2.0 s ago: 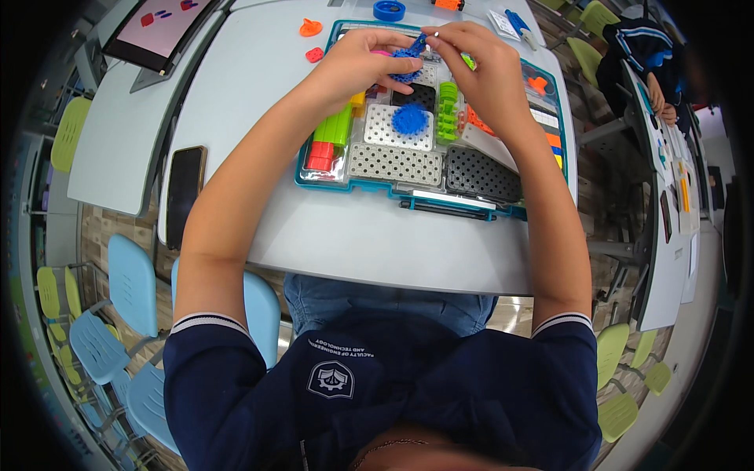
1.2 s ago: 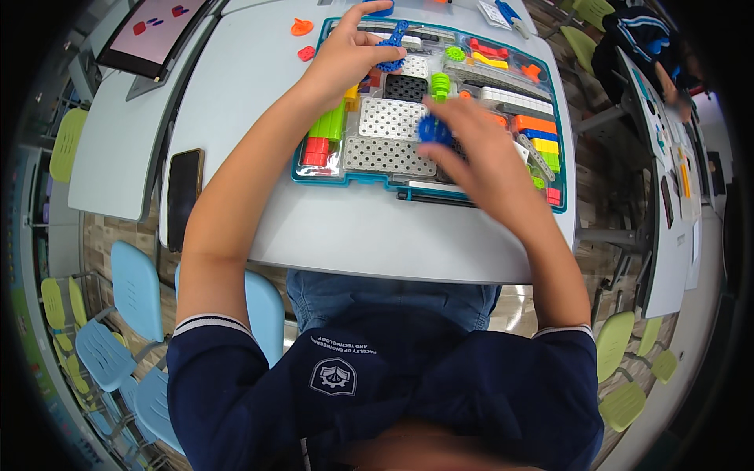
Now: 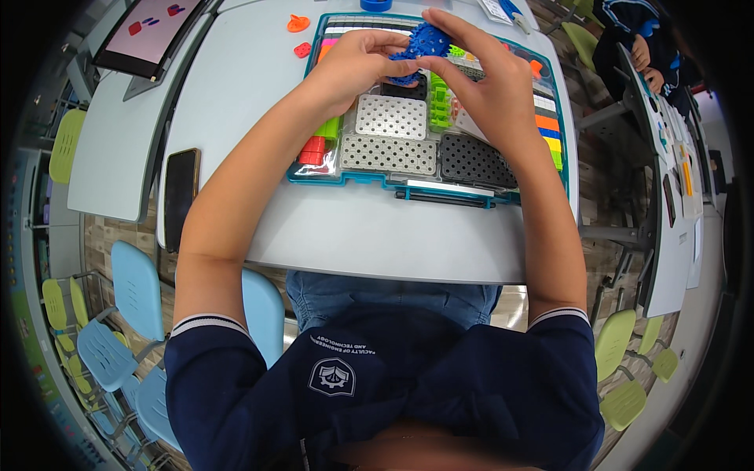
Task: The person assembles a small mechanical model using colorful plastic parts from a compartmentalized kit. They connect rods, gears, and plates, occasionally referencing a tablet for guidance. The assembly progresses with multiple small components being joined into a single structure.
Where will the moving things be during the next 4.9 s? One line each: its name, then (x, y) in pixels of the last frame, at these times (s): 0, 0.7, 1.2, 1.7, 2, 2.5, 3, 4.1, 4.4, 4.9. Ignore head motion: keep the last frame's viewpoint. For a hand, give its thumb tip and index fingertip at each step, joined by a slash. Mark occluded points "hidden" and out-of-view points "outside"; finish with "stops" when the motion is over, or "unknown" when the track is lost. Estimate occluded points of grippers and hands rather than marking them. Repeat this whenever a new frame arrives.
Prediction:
blue gear: (430, 40) (425, 46) (425, 47) (447, 53) (444, 60) (448, 63) (499, 10) outside outside (482, 61)
blue beam with gear and metal axle: (404, 65) (404, 68) (405, 70) (399, 50) (393, 57) (395, 66) (407, 58) (426, 71) (419, 66) (399, 74)
left hand: (420, 66)/(418, 52) (418, 66)/(415, 50) (422, 65)/(415, 53) (418, 50)/(412, 47) (414, 32)/(415, 55) (417, 40)/(416, 63) (430, 51)/(424, 74) (444, 73)/(432, 96) (438, 69)/(426, 90) (420, 50)/(416, 71)
right hand: (431, 60)/(436, 15) (431, 61)/(422, 24) (431, 61)/(422, 25) (445, 67)/(444, 27) (437, 75)/(442, 39) (445, 74)/(449, 40) (457, 19)/outside outside outside (470, 63)/(472, 34)

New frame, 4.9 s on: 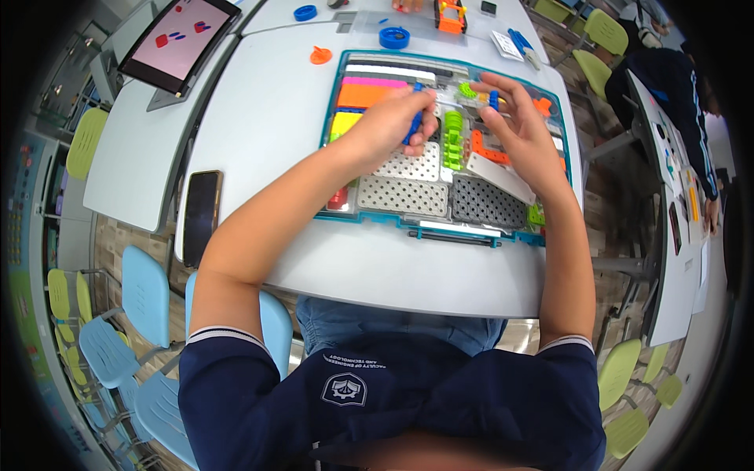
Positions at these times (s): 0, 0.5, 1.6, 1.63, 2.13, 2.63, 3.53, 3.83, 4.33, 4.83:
blue gear: (494, 100) (475, 108) (477, 114) (477, 114) (474, 108) (473, 109) (474, 112) (474, 113) (479, 105) (480, 108)
blue beam with gear and metal axle: (415, 114) (412, 107) (420, 99) (421, 99) (420, 94) (423, 94) (426, 96) (428, 96) (427, 111) (427, 111)
left hand: (435, 91)/(431, 112) (433, 84)/(428, 106) (440, 96)/(437, 112) (440, 96)/(437, 111) (440, 92)/(437, 108) (442, 94)/(439, 109) (445, 95)/(441, 111) (447, 98)/(441, 113) (460, 135)/(443, 113) (455, 134)/(438, 115)
right hand: (482, 104)/(485, 75) (473, 123)/(476, 90) (474, 135)/(476, 93) (474, 135)/(475, 94) (471, 129)/(474, 88) (467, 130)/(473, 89) (471, 121)/(464, 93) (471, 124)/(465, 91) (472, 125)/(478, 81) (471, 130)/(481, 84)

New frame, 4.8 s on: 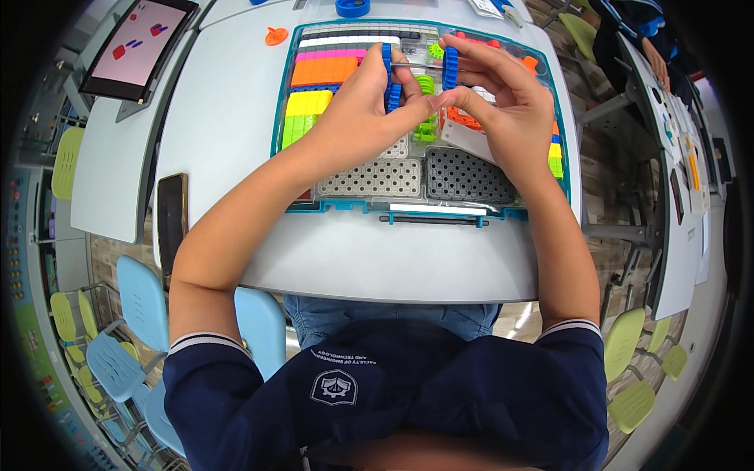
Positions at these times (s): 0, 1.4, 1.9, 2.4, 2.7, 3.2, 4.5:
blue gear: (450, 68) (435, 66) (438, 66) (440, 64) (437, 61) (437, 82) (423, 87)
blue beam with gear and metal axle: (390, 79) (406, 82) (403, 75) (406, 66) (401, 57) (408, 58) (397, 64)
left hand: (426, 102)/(403, 82) (438, 97)/(432, 61) (427, 92)/(427, 47) (422, 84)/(409, 40) (415, 72)/(406, 34) (408, 70)/(412, 33) (389, 67)/(389, 66)
right hand: (443, 95)/(449, 41) (438, 86)/(446, 48) (441, 81)/(449, 47) (455, 72)/(457, 47) (458, 65)/(450, 47) (459, 66)/(447, 56) (446, 79)/(445, 73)

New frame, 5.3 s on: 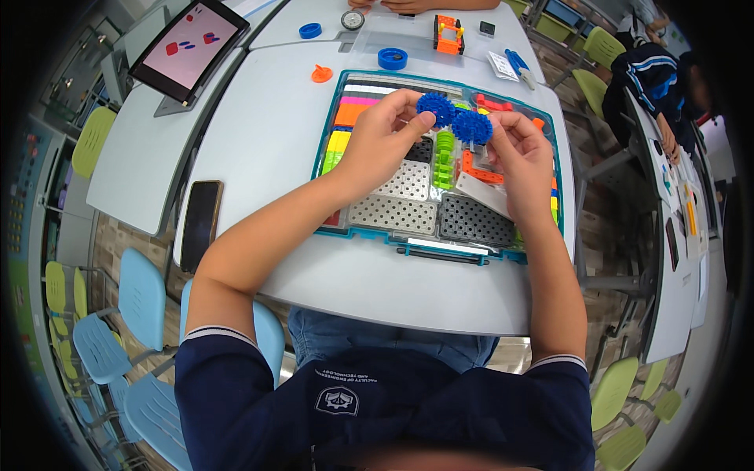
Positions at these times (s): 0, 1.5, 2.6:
blue gear: (471, 127) (396, 35) (393, 33)
blue beam with gear and metal axle: (444, 112) (402, 41) (393, 38)
left hand: (434, 117)/(433, 109) (417, 123)/(413, 119) (416, 123)/(414, 117)
right hand: (488, 121)/(484, 122) (407, 40)/(407, 46) (350, 328)/(346, 322)

